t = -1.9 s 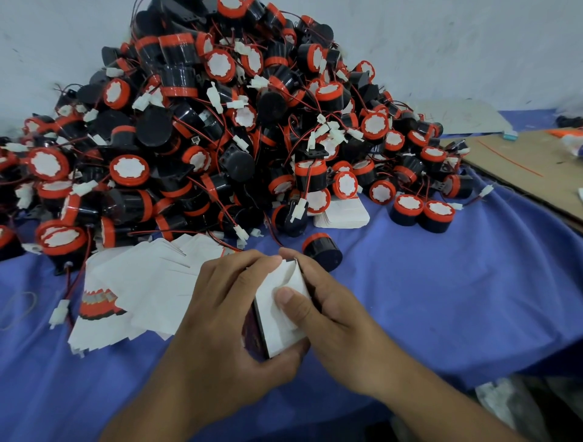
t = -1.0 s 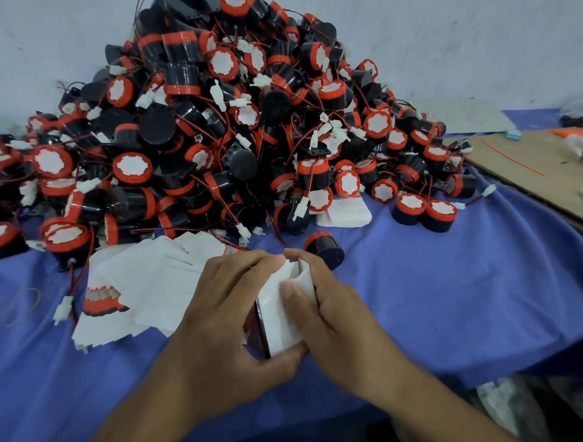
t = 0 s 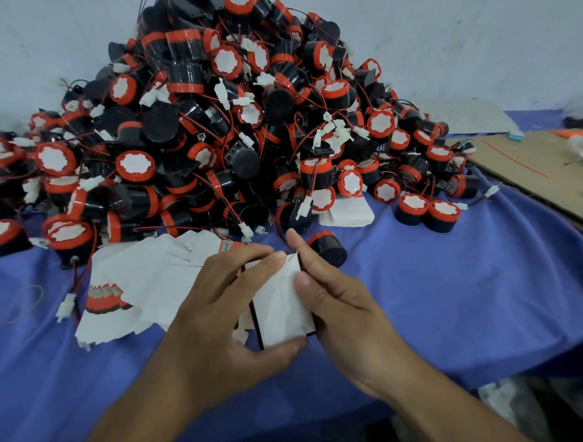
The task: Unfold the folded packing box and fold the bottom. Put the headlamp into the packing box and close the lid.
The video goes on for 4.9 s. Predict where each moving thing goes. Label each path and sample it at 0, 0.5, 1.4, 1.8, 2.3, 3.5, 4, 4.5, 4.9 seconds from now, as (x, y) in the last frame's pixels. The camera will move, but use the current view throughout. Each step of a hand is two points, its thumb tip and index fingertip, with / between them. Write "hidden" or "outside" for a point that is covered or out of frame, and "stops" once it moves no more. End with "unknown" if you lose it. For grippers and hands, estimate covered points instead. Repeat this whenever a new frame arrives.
red and white packing box: (278, 302) (298, 293) (297, 296) (306, 314) (302, 311) (289, 306) (281, 305) (274, 303) (272, 300)
black and red headlamp: (328, 248) (328, 248) (328, 248) (326, 247) (413, 208) (306, 278) (290, 279) (284, 288) (290, 299)
left hand: (300, 328)/(278, 255) (306, 334)/(288, 265) (300, 331)/(271, 307) (303, 365)/(280, 302) (299, 348)/(275, 302) (270, 300)/(283, 297) unknown
right hand: (295, 278)/(283, 231) (290, 334)/(277, 250) (306, 308)/(331, 293) (317, 256)/(313, 240) (397, 205)/(419, 204) (300, 302)/(306, 286) (287, 301)/(289, 288) (280, 291)/(292, 304) (261, 297)/(249, 265)

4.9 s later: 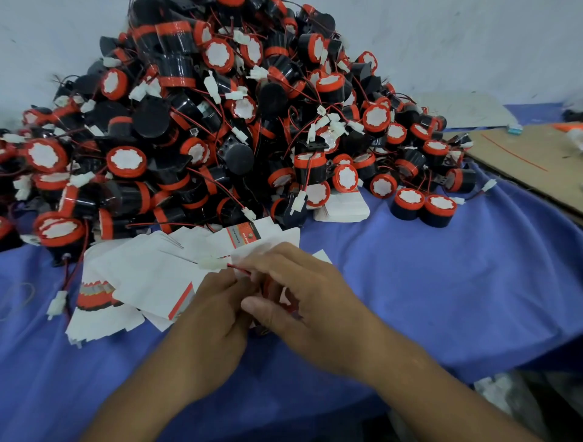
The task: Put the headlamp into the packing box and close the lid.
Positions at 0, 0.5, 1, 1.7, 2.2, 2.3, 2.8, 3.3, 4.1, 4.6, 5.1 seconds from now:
red and white packing box: (264, 296) (270, 308) (271, 309) (278, 280) (284, 286) (286, 286) (282, 311) (273, 307) (278, 304) (288, 293) (302, 304)
black and red headlamp: (281, 295) (298, 298) (314, 301) stops
left hand: (248, 302)/(268, 309) (251, 312)/(273, 316) (252, 297)/(251, 297) (262, 314)/(268, 319) (257, 313)/(247, 259) (266, 309)/(246, 260) (268, 299)/(253, 282) (283, 318)/(259, 270) (271, 303)/(260, 279) (272, 300)/(276, 285) (295, 312)/(292, 284)
right hand: (251, 293)/(239, 260) (258, 271)/(259, 260) (272, 280)/(265, 278) (244, 305)/(249, 310) (251, 297)/(228, 290) (255, 296)/(236, 285) (283, 282)/(271, 265) (266, 284)/(278, 276) (276, 295)/(281, 307) (277, 311)/(249, 271) (347, 259)/(330, 253)

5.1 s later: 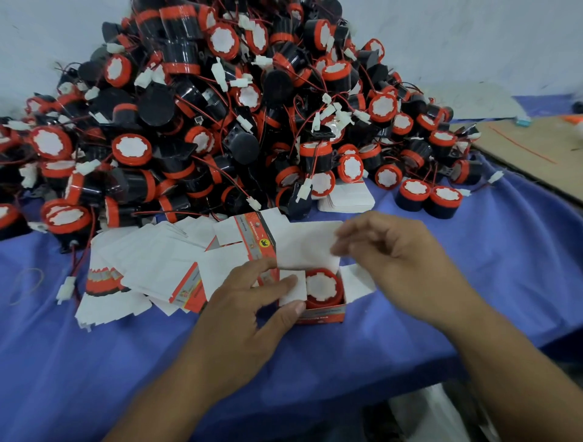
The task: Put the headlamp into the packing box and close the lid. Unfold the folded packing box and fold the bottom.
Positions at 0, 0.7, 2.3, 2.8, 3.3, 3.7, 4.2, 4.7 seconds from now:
red and white packing box: (248, 246) (248, 246) (248, 246) (248, 246) hidden hidden hidden (253, 214)
left hand: (301, 299)/(298, 272) (301, 282)/(297, 275) (298, 308)/(306, 270) (299, 311)/(292, 277) unknown
right hand: (353, 247)/(336, 241) (329, 275)/(340, 277) (309, 305)/(292, 256) (303, 312)/(293, 250) unknown

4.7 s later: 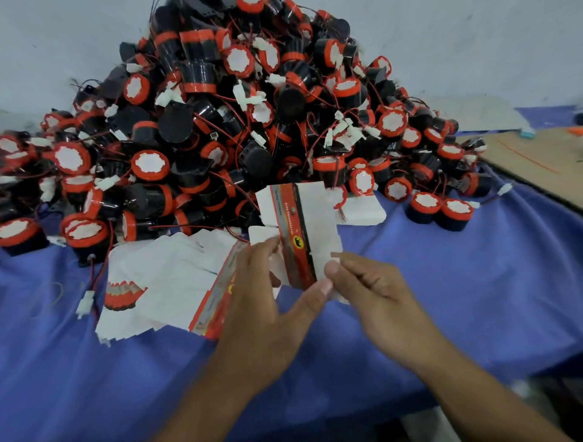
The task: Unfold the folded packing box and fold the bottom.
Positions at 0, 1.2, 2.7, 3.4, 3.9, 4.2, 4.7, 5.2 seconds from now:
red and white packing box: (296, 239) (334, 314) (315, 253) (333, 286) (329, 290) (320, 290) (306, 292) (302, 303)
left hand: (326, 282)/(306, 241) (298, 272)/(308, 238) (319, 285)/(280, 225) (349, 359)/(319, 251) (340, 356)/(314, 242) (330, 329)/(317, 250) (301, 288)/(303, 253) (289, 276)/(294, 260)
right hand: (328, 261)/(304, 271) (331, 386)/(307, 242) (355, 249)/(319, 232) (332, 295)/(313, 285) (325, 280)/(309, 274) (314, 279)/(297, 266) (295, 305)/(285, 270) (286, 328)/(282, 281)

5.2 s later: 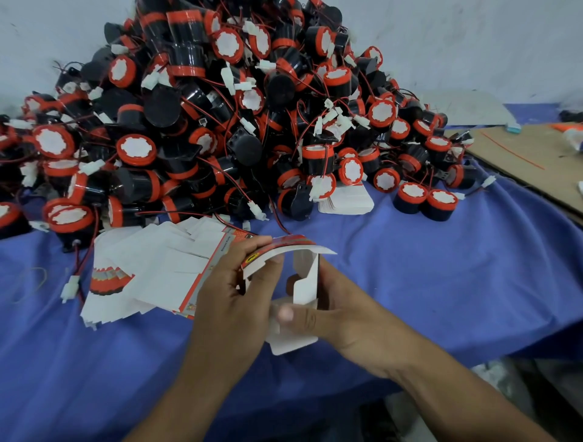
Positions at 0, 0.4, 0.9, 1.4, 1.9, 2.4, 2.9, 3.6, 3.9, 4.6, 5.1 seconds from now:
red and white packing box: (287, 283) (300, 271) (300, 271) (313, 255) (318, 289) (304, 279) (303, 286) (295, 283) (292, 282) (301, 278) (317, 265)
left hand: (274, 257)/(281, 243) (300, 294)/(302, 239) (302, 290)/(303, 239) (311, 281)/(300, 229) (337, 325)/(310, 229) (323, 309)/(295, 229) (321, 322)/(300, 243) (315, 315)/(306, 243) (314, 314)/(304, 238) (314, 311)/(296, 228) (302, 304)/(305, 242)
right hand: (271, 309)/(268, 263) (287, 294)/(278, 264) (296, 279)/(284, 250) (318, 247)/(309, 219) (301, 267)/(295, 246) (296, 284)/(285, 242) (303, 295)/(291, 240) (303, 277)/(295, 226) (296, 277)/(295, 225) (318, 266)/(306, 224) (305, 302)/(286, 236)

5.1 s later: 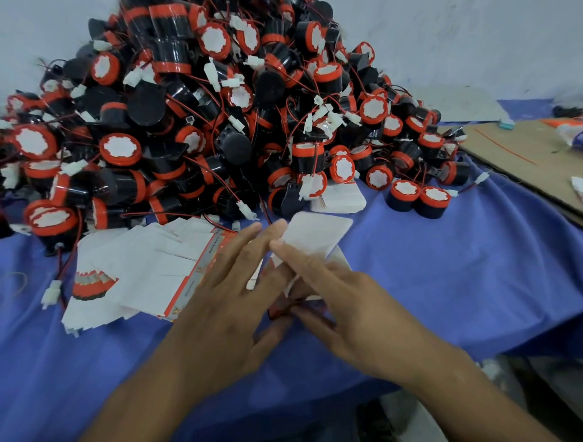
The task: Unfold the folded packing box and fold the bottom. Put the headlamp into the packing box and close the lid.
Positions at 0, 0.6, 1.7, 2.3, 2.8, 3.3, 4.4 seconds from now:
red and white packing box: (305, 266) (299, 273) (289, 279) (291, 287) (287, 285) (288, 291) (283, 281)
black and red headlamp: (403, 195) (403, 195) (391, 194) (315, 260) (298, 276) (296, 287) (304, 281)
left hand: (290, 307)/(293, 243) (280, 281)/(257, 279) (284, 315)/(268, 276) (289, 311)/(276, 277) (263, 269)/(272, 281) (281, 274)/(284, 289) (269, 272)/(264, 275)
right hand: (293, 305)/(271, 237) (320, 266)/(320, 228) (377, 197)/(391, 184) (344, 280)/(299, 261) (305, 292)/(270, 281) (285, 248)/(279, 261) (274, 264)/(277, 271)

